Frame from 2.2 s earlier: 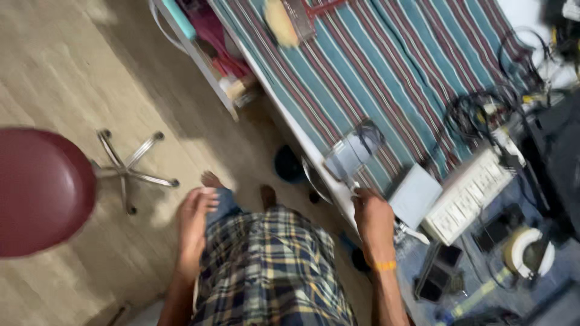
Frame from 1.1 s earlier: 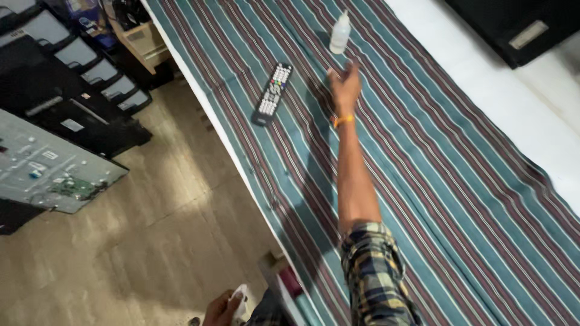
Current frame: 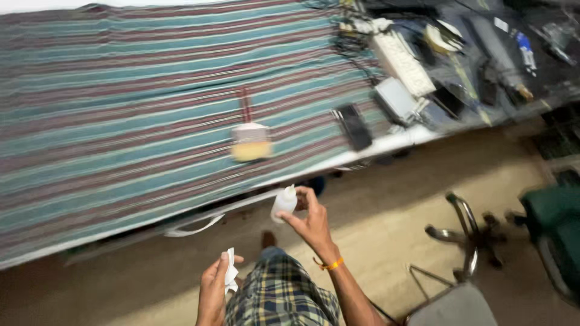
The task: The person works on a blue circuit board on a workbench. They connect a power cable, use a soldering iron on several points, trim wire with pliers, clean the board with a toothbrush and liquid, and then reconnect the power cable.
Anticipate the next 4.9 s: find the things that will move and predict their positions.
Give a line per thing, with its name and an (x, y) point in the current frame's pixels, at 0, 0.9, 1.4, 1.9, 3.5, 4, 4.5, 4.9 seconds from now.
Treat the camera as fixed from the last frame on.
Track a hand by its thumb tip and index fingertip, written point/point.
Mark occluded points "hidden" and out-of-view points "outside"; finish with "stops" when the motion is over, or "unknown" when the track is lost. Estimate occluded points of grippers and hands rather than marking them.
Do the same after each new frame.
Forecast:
white tissue: (230, 271) (479, 172) (539, 110) (543, 78) (532, 68) (527, 68) (532, 93) hidden
translucent squeeze bottle: (285, 204) (538, 184) outside outside outside hidden hidden hidden
white toothbrush: (417, 110) (417, 110) (417, 110) hidden hidden hidden hidden (415, 95)
left hand: (225, 255)/(242, 261) (485, 165)/(483, 172) (542, 105)/(542, 109) (544, 75)/(539, 75) (532, 68)/(530, 64) (526, 69)/(523, 67) (529, 94)/(526, 93) (454, 76)/(449, 70)
right hand: (279, 212)/(293, 190) (525, 187)/(542, 184) (579, 132)/outside outside outside unknown

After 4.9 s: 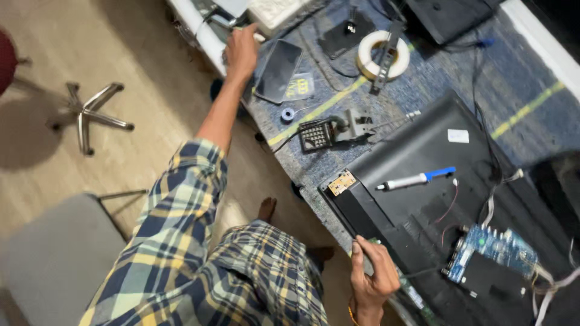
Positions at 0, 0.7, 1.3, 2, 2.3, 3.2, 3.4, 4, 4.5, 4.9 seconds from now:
white tissue: hidden hidden (425, 240) (418, 236) (418, 235) (418, 240) (416, 241) (423, 239) (476, 297) (483, 287)
white toothbrush: (245, 32) (262, 104) (509, 317) (532, 299) (521, 291) (545, 298) (557, 300) outside outside outside
blue L-shaped circuit board: (489, 249) (489, 249) (489, 249) (473, 249) (474, 250) (478, 255) (481, 256) (507, 265) stops
left hand: (257, 28)/(263, 19) (271, 121)/(276, 112) (443, 243)/(438, 236) (434, 244)/(422, 237) (434, 243)/(422, 237) (435, 249)/(423, 245) (432, 249)/(420, 245) (436, 245)/(431, 234) (476, 291)/(481, 291) (464, 267)/(452, 269)
right hand: (360, 245)/(365, 241) (360, 242)/(383, 234) (493, 319)/(502, 310) (510, 295)/(515, 290) (500, 291)/(507, 289) (501, 295)/(506, 291) (504, 296)/(509, 290) outside (476, 315)/(491, 307) (489, 305)/(487, 302)

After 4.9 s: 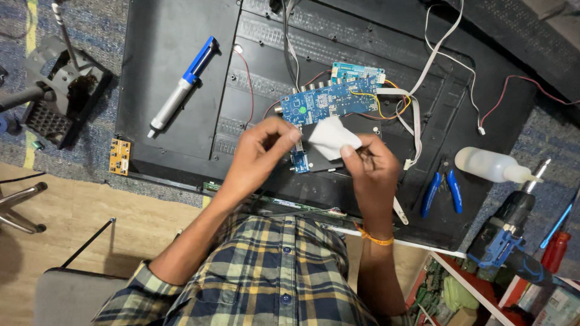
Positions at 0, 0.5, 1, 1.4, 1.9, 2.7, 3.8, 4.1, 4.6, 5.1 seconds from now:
white tissue: (332, 138) (315, 152) (330, 155) (332, 123) (328, 114) (330, 121) (333, 111) (319, 123) stops
translucent squeeze bottle: (493, 166) (493, 166) (493, 166) (493, 166) (493, 166) (493, 166) (493, 166) (493, 166) (494, 159) (393, 151)
blue L-shaped circuit board: (323, 104) (323, 104) (323, 104) (328, 103) (346, 104) (343, 104) (343, 104) (343, 104) (329, 105) (330, 106)
left hand: (300, 132)/(299, 138) (310, 166)/(298, 158) (305, 166)/(305, 151) (308, 126)/(305, 104) (315, 122)/(307, 99) (322, 141)/(315, 133) (309, 137)/(313, 123) (308, 162)/(302, 137) (286, 124)/(274, 97) (283, 119)/(277, 98)
right hand: (342, 154)/(343, 149) (336, 158)/(336, 151) (359, 152)/(358, 145) (375, 114)/(379, 99) (487, 179)/(552, 210) (486, 177)/(531, 187) (365, 135)/(369, 128) (389, 166)/(406, 157) (467, 152)/(522, 151) (369, 160)/(395, 136)

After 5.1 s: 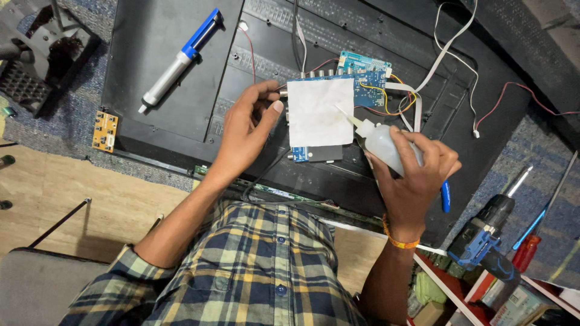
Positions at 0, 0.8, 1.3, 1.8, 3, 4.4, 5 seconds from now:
translucent squeeze bottle: (390, 147) (466, 154) (498, 147) stops
white toothbrush: (376, 176) (376, 176) (376, 176) (399, 154) (358, 134) (378, 116) (361, 118)
left hand: (280, 105)/(275, 83) (273, 107)/(273, 89) (278, 105)/(270, 75) (288, 87)/(289, 83) stops
right hand: (363, 155)/(391, 132) (454, 161)/(491, 153) (461, 169)/(483, 175) (390, 163)/(403, 157) (357, 141)/(358, 135) (376, 119)/(378, 111) (365, 121)/(369, 111)

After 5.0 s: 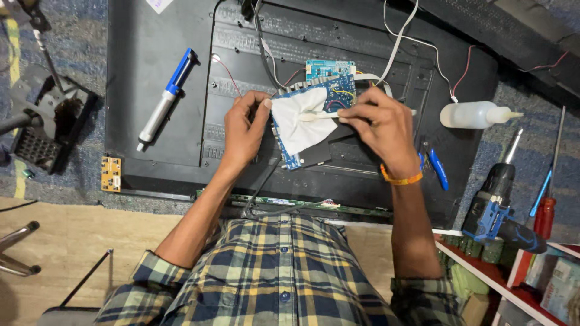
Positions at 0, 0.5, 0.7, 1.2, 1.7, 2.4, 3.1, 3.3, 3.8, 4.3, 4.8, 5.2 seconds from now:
white tissue: (302, 120) (304, 119) (305, 119) (415, 102) (328, 99) (323, 95) (324, 91) (328, 93) (324, 99) (316, 100) (318, 98) (325, 95)
white toothbrush: (340, 115) (416, 125) (402, 133) (406, 142) (410, 150) stops
blue L-shaped circuit board: (313, 99) (312, 99) (312, 99) (308, 103) (304, 107) (303, 104) (307, 103) stops
right hand: (348, 118)/(348, 108) (417, 137)/(421, 132) (395, 144)/(402, 138) (415, 116)/(420, 119) (315, 126)/(315, 115) (312, 121)/(312, 109) (318, 118)/(314, 110) (329, 113)/(327, 105) (327, 119)/(323, 113) (319, 123)/(316, 115) (321, 120)/(319, 112) (321, 119)/(321, 113)

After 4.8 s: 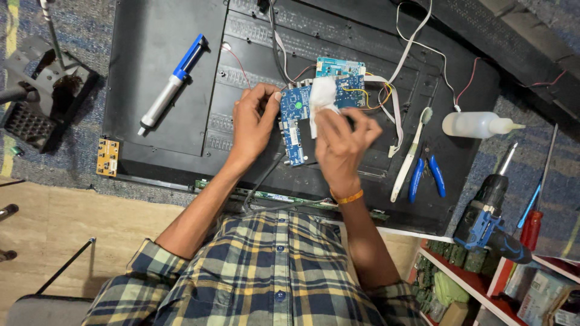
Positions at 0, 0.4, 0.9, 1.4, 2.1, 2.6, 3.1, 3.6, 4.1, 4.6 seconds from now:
white tissue: (323, 97) (330, 95) (321, 95) (322, 99) (333, 94) (329, 98) (321, 101) (404, 141) (395, 143) (382, 141)
right hand: (325, 119)/(324, 111) (324, 118)/(325, 112) (315, 118)/(315, 109) (317, 125)/(316, 113) (327, 121)/(327, 111) (327, 122)/(327, 112) (321, 124)/(322, 111) (419, 155)/(414, 143) (417, 151)/(408, 147) (405, 147)/(398, 139)

